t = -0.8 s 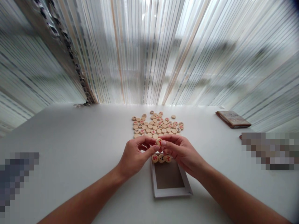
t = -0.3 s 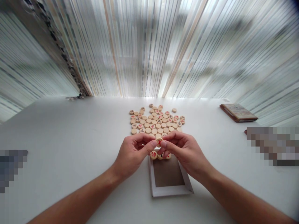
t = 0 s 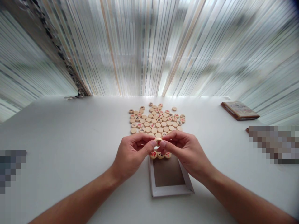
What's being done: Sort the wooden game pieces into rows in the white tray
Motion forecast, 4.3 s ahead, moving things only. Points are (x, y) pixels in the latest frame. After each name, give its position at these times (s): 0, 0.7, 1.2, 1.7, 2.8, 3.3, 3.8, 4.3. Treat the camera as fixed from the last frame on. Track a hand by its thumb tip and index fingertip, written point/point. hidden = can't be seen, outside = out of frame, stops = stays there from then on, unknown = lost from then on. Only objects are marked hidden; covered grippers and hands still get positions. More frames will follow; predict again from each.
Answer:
round wooden piece with red character: (158, 141) (160, 145) (160, 144) (159, 142) (163, 143) (162, 146) (162, 143) (166, 147)
left hand: (159, 143)/(159, 142) (160, 146)/(162, 141) (161, 147)/(162, 143) (161, 143)/(161, 140) (164, 151)/(164, 140) (163, 152)/(166, 142) (165, 150)/(164, 137) (165, 156)/(170, 143)
right hand: (158, 148)/(162, 143) (158, 148)/(160, 140) (158, 148)/(159, 143) (161, 142)/(157, 139) (158, 154)/(159, 141) (162, 142)/(160, 143) (159, 154)/(159, 140) (160, 155)/(164, 145)

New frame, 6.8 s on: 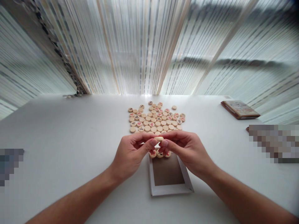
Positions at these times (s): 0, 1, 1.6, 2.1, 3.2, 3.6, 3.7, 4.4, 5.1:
round wooden piece with red character: (159, 139) (162, 145) (164, 146) (163, 145) (164, 146) (162, 144) (160, 143) (161, 142) (173, 140)
left hand: (162, 141)/(163, 138) (163, 151)/(166, 140) (163, 151)/(168, 142) (163, 151)/(169, 142) (163, 151)/(168, 142) (164, 151)/(165, 137) (163, 149)/(163, 138) (155, 143)/(156, 138) (152, 142)/(155, 137)
right hand: (160, 144)/(157, 140) (162, 141)/(165, 149) (157, 157)/(165, 150) (160, 149)/(165, 150) (159, 154)/(166, 150) (163, 142)/(162, 147) (162, 143)/(158, 145) (159, 149)/(158, 139) (174, 145)/(172, 141)

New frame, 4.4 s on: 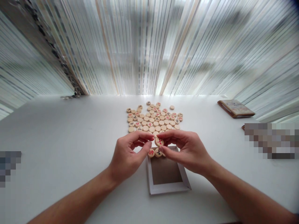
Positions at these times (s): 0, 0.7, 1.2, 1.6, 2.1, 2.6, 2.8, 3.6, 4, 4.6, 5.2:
round wooden piece with red character: (159, 141) (171, 140) (167, 151) stops
left hand: (153, 142)/(154, 138) (150, 141)/(153, 137) (151, 141)/(153, 136) (151, 141)/(153, 137) (151, 141)/(153, 137) (151, 141)/(153, 136) (151, 141)/(153, 136) (143, 131)/(143, 127) (138, 127)/(139, 124) (137, 128)/(139, 125) (132, 124)/(134, 122)
right hand: (157, 148)/(155, 138) (171, 145)/(170, 140) (169, 154)/(166, 151) (169, 155)/(166, 151) (169, 155)/(166, 151) (170, 154)/(167, 151) (169, 154)/(168, 152) (177, 131)/(177, 132) (179, 125)/(179, 128) (180, 122)/(179, 124) (184, 118)/(181, 120)

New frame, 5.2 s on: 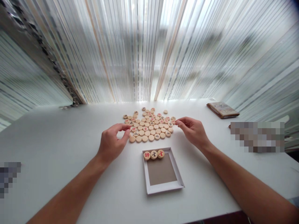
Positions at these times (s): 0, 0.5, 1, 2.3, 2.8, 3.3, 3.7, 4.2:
round wooden piece with black character: (171, 124) (171, 124) (171, 124) (171, 124) (171, 124) (171, 124) (170, 123) (165, 115)
left hand: (128, 130)/(131, 127) (120, 126)/(122, 124) (121, 128)/(124, 125) (126, 131)/(128, 128) (127, 131)/(129, 131) (128, 131)/(129, 131) (127, 131)/(129, 131) (130, 131)/(133, 129)
right hand: (176, 122)/(174, 124) (174, 123)/(172, 124) (152, 117)/(149, 117) (162, 112)/(162, 113) (168, 116)/(167, 116) (174, 125)/(172, 121) (172, 127)/(170, 124) (162, 118)/(163, 116)

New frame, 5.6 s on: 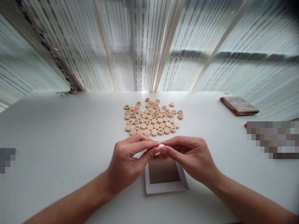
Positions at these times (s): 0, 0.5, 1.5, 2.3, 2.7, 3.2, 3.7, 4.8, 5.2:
round wooden piece with black character: (161, 147) (161, 146) (163, 150) (167, 150) (164, 152) (162, 149) (161, 149) (162, 149) (166, 155)
left hand: (160, 149)/(166, 146) (162, 149)/(163, 139) (164, 156)/(171, 144) (163, 159)/(174, 147) (164, 160)/(170, 149) (158, 154)/(164, 149) (163, 156)/(163, 145) (162, 158)/(164, 142) (165, 162)/(171, 151)
right hand: (159, 155)/(158, 147) (162, 145)/(156, 142) (159, 151)/(162, 155) (159, 162)/(165, 157) (159, 159)/(160, 158) (164, 153)/(158, 147) (162, 153)/(158, 143) (162, 152)/(163, 157) (158, 169)/(166, 159)

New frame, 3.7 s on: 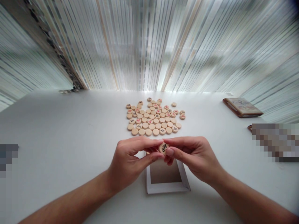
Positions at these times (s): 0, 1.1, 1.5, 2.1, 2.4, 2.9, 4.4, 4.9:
round wooden piece with black character: (164, 148) (164, 149) (168, 155) (165, 152) (167, 156) (167, 157) (166, 152) (179, 143)
left hand: (165, 156)/(166, 144) (164, 158)/(167, 141) (167, 162)/(173, 151) (168, 163)/(175, 147) (167, 163)/(175, 148) (170, 166)/(180, 151) (160, 158)/(167, 158) (157, 148)/(163, 147)
right hand: (164, 153)/(161, 143) (165, 152)/(165, 156) (161, 169)/(168, 159) (167, 158)/(167, 157) (162, 173)/(169, 158) (163, 165)/(171, 162) (165, 162)/(161, 152) (177, 151)/(177, 147)

